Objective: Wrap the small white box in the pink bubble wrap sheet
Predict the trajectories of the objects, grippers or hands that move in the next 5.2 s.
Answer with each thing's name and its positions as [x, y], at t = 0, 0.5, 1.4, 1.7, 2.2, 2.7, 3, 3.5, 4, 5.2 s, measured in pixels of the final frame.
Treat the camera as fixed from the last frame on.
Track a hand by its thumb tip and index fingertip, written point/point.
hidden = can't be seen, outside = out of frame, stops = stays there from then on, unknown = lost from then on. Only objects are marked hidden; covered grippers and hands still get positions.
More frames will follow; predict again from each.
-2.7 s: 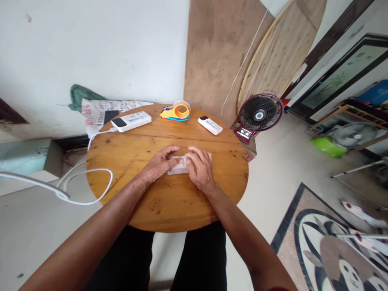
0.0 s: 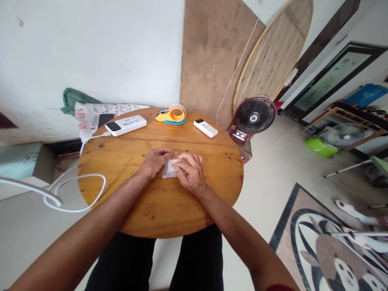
left hand: [179, 154]/[174, 154] [179, 152]/[175, 153] [175, 157]/[173, 159] [174, 160]/[174, 160] [172, 162]/[174, 165] [173, 161]/[174, 165] [173, 161]/[174, 163] [172, 160]/[173, 163] [168, 156]/[169, 157] [169, 155]/[169, 155]

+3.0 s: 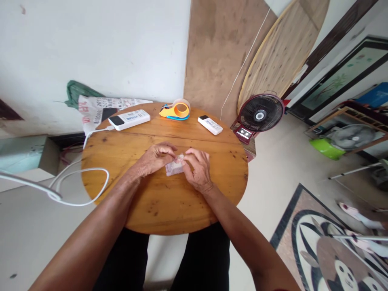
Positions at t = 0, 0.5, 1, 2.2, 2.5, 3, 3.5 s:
left hand: [177, 158]/[177, 160] [176, 157]/[177, 160] [172, 152]/[173, 154] stops
right hand: [183, 163]/[181, 160] [183, 163]/[178, 159] [182, 164]/[179, 162] [178, 167]/[176, 161] [175, 171]/[177, 161] [176, 170]/[178, 160] [179, 167]/[177, 162]

